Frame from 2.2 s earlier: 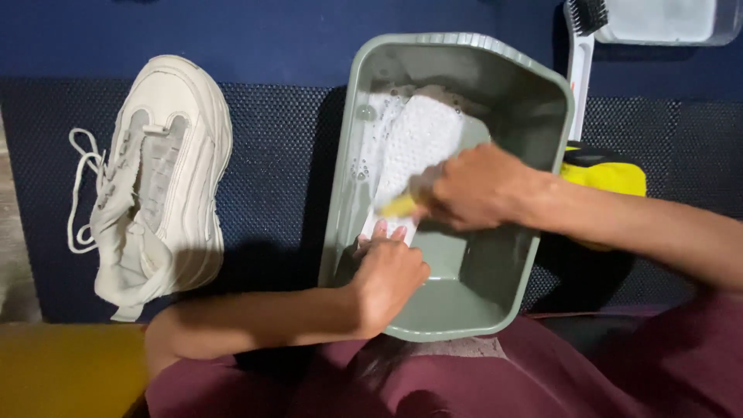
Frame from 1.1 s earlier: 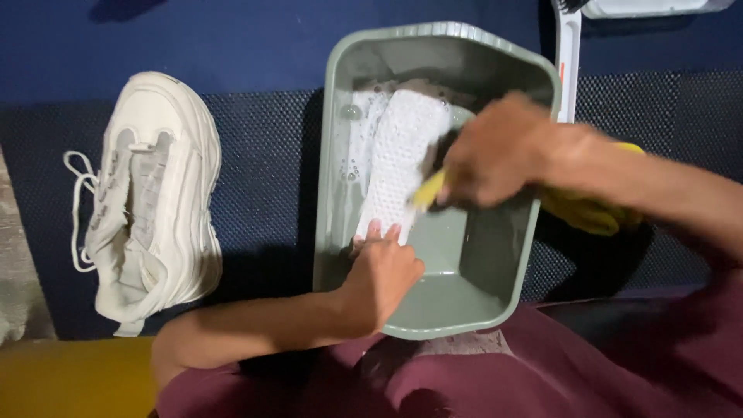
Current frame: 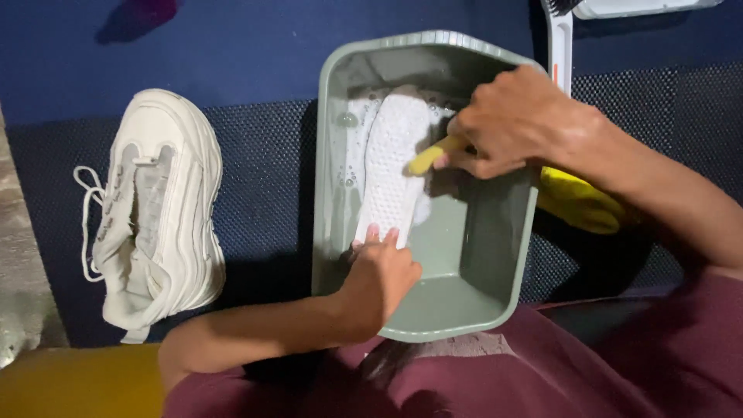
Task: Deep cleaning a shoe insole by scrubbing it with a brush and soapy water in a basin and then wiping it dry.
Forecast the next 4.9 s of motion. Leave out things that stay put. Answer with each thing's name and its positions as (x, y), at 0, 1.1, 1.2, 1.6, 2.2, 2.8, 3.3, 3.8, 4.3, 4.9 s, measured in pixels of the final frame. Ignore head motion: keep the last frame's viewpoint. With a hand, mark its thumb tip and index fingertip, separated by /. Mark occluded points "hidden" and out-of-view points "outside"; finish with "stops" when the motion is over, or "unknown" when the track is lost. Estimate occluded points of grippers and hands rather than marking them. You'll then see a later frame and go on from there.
white shoe insole: (392, 171) (391, 169) (390, 170) (389, 166) (388, 165) (406, 181) (392, 186) (407, 176) (401, 178) (404, 170)
yellow-handled scrub brush: (448, 147) (417, 184) (422, 143) (405, 172) (417, 168) (559, 140) (513, 204) (564, 184) (567, 128) (542, 139)
left hand: (381, 260)/(386, 270) (389, 268)/(389, 279) (395, 266)/(390, 281) (381, 260)/(386, 278) (370, 271)/(385, 279) (365, 138)/(392, 152) (380, 109)/(407, 111) (340, 133)/(376, 111) (386, 250)/(377, 248) (364, 200)/(363, 154)
right hand: (461, 158)/(502, 153) (436, 201)/(462, 207) (445, 162)/(465, 164) (422, 200)/(428, 166) (439, 191)/(439, 162) (557, 173)/(582, 141) (521, 226)/(540, 194) (571, 212)/(570, 182) (570, 158)/(553, 120) (544, 174)/(529, 133)

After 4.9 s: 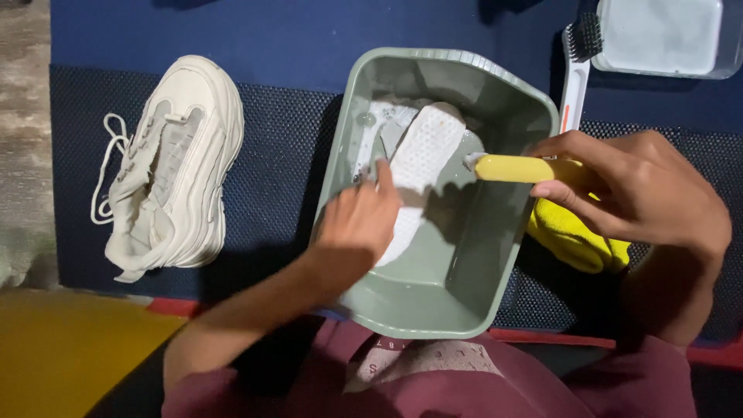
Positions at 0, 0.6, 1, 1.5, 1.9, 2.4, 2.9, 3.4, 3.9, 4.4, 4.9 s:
white shoe insole: (412, 180) (404, 192) (405, 192) (410, 202) (408, 175) (407, 183) (434, 185) (460, 174) (451, 174) (402, 198) (400, 197)
yellow-handled scrub brush: (540, 170) (545, 176) (522, 200) (513, 174) (485, 176) (533, 170) (588, 125) (686, 101) (587, 75) (433, 121) (422, 161)
left hand: (370, 200)/(378, 158) (429, 153)/(413, 130) (436, 169)/(433, 126) (444, 211)/(422, 177) (423, 114)/(392, 93) (437, 130)/(417, 113) (442, 197)/(424, 166) (436, 216)/(423, 198) (422, 233)/(416, 171) (375, 242)/(390, 211) (379, 237)/(391, 211)
right hand: (537, 200)/(530, 162) (551, 203)/(541, 164) (517, 232)/(523, 192) (483, 200)/(483, 202) (482, 211)/(468, 221) (516, 195)/(487, 174) (490, 141)/(532, 169) (534, 127)/(596, 142) (510, 96)/(542, 113) (438, 138)/(439, 125) (445, 168)/(458, 166)

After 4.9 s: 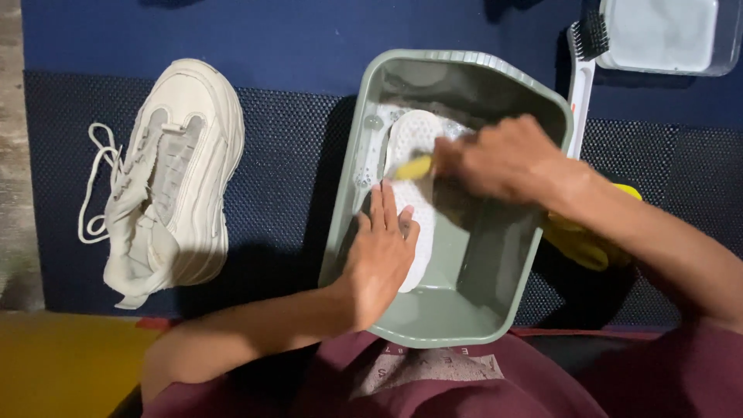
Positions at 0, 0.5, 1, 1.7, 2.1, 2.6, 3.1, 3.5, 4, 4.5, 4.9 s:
yellow-handled scrub brush: (435, 163) (424, 171) (423, 167) (418, 190) (443, 149) (423, 175) (422, 188) (426, 155) (423, 156) (424, 156) (417, 186)
left hand: (391, 241)/(402, 214) (393, 251)/(403, 222) (384, 255)/(401, 218) (384, 259)/(403, 220) (391, 254)/(409, 213) (388, 258)/(404, 244) (394, 268)/(405, 262) (389, 268)/(402, 264) (391, 271)/(404, 267) (399, 272)/(404, 264) (392, 269)/(406, 265)
right hand: (460, 170)/(472, 167) (447, 159)/(469, 160) (457, 178)/(474, 181) (440, 155)/(467, 150) (472, 174)/(492, 169) (456, 187)/(467, 192) (441, 210)/(456, 206) (433, 169)/(463, 162) (422, 168)/(456, 158) (428, 169)/(464, 163) (439, 204)/(461, 199)

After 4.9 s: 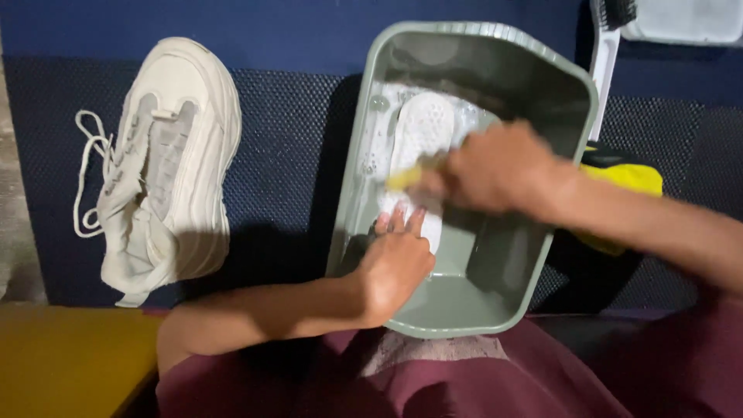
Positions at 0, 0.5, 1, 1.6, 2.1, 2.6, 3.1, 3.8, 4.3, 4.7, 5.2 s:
yellow-handled scrub brush: (427, 173) (433, 172) (431, 183) (452, 124) (473, 130) (498, 113) (494, 111) (499, 112) (471, 119) (464, 104) (457, 101)
left hand: (401, 258)/(414, 253) (400, 257)/(414, 254) (398, 259)/(411, 253) (390, 257)/(410, 249) (392, 253)/(410, 245) (386, 248)/(406, 234) (389, 249)/(413, 229) (426, 186)/(442, 159) (408, 229)/(433, 166) stops
right hand: (451, 192)/(474, 185) (434, 181)/(475, 177) (438, 204)/(462, 196) (439, 135)/(483, 131) (462, 139)/(502, 136) (497, 121)/(531, 113) (480, 119)/(521, 114) (493, 130)/(506, 111) (485, 139)/(478, 108) (483, 120)/(474, 87) (467, 138)/(475, 115)

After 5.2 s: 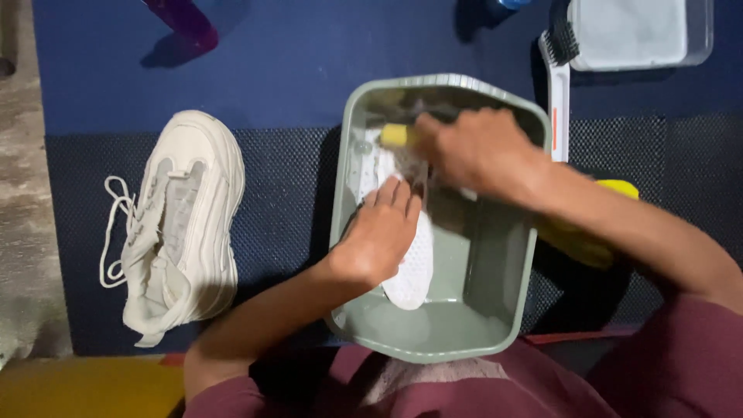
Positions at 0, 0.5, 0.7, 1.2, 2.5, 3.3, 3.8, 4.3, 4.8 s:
yellow-handled scrub brush: (425, 138) (423, 154) (438, 134) (430, 137) (445, 157) (450, 182) (449, 181) (453, 168) (444, 175)
left hand: (396, 257)/(412, 199) (392, 258)/(411, 199) (395, 260)/(417, 193) (395, 259)/(414, 194) (384, 251)/(414, 190) (383, 227)/(405, 197) (387, 225)/(400, 206) (392, 221)/(395, 208) (391, 214)/(396, 193)
right hand: (437, 169)/(444, 148) (434, 177)/(452, 169) (438, 154)/(439, 126) (439, 161)/(440, 142) (453, 165)/(454, 147) (453, 193)/(465, 182) (463, 198)/(489, 187) (479, 193)/(502, 179) (466, 188)/(487, 184)

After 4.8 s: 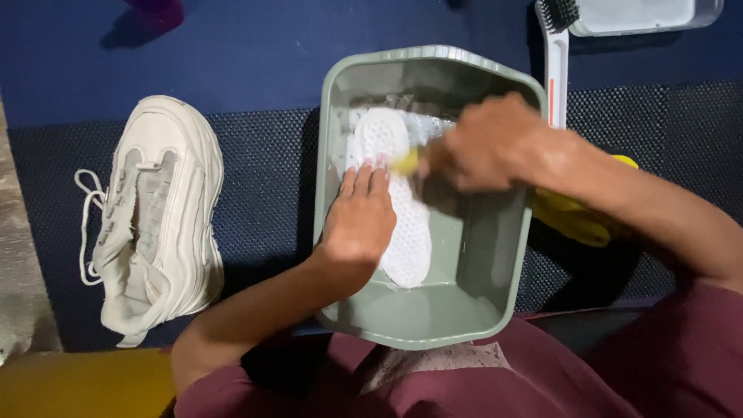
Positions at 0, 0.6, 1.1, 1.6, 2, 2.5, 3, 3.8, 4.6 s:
yellow-handled scrub brush: (433, 157) (412, 146) (402, 129) (406, 106) (404, 155) (410, 144) (398, 132) (434, 143) (437, 228)
left hand: (379, 200)/(385, 177) (374, 214)/(384, 184) (370, 222)/(384, 185) (375, 218)/(386, 187) (372, 224)/(384, 187) (372, 221)/(385, 183) (371, 219)/(383, 185) (372, 217)/(383, 185) (374, 214)/(384, 187)
right hand: (456, 171)/(478, 165) (429, 146)/(446, 129) (433, 161)/(452, 151) (411, 128)/(432, 106) (418, 177)/(422, 157) (429, 174)/(445, 155) (420, 145)/(432, 145) (444, 168)/(451, 164) (433, 235)/(462, 232)

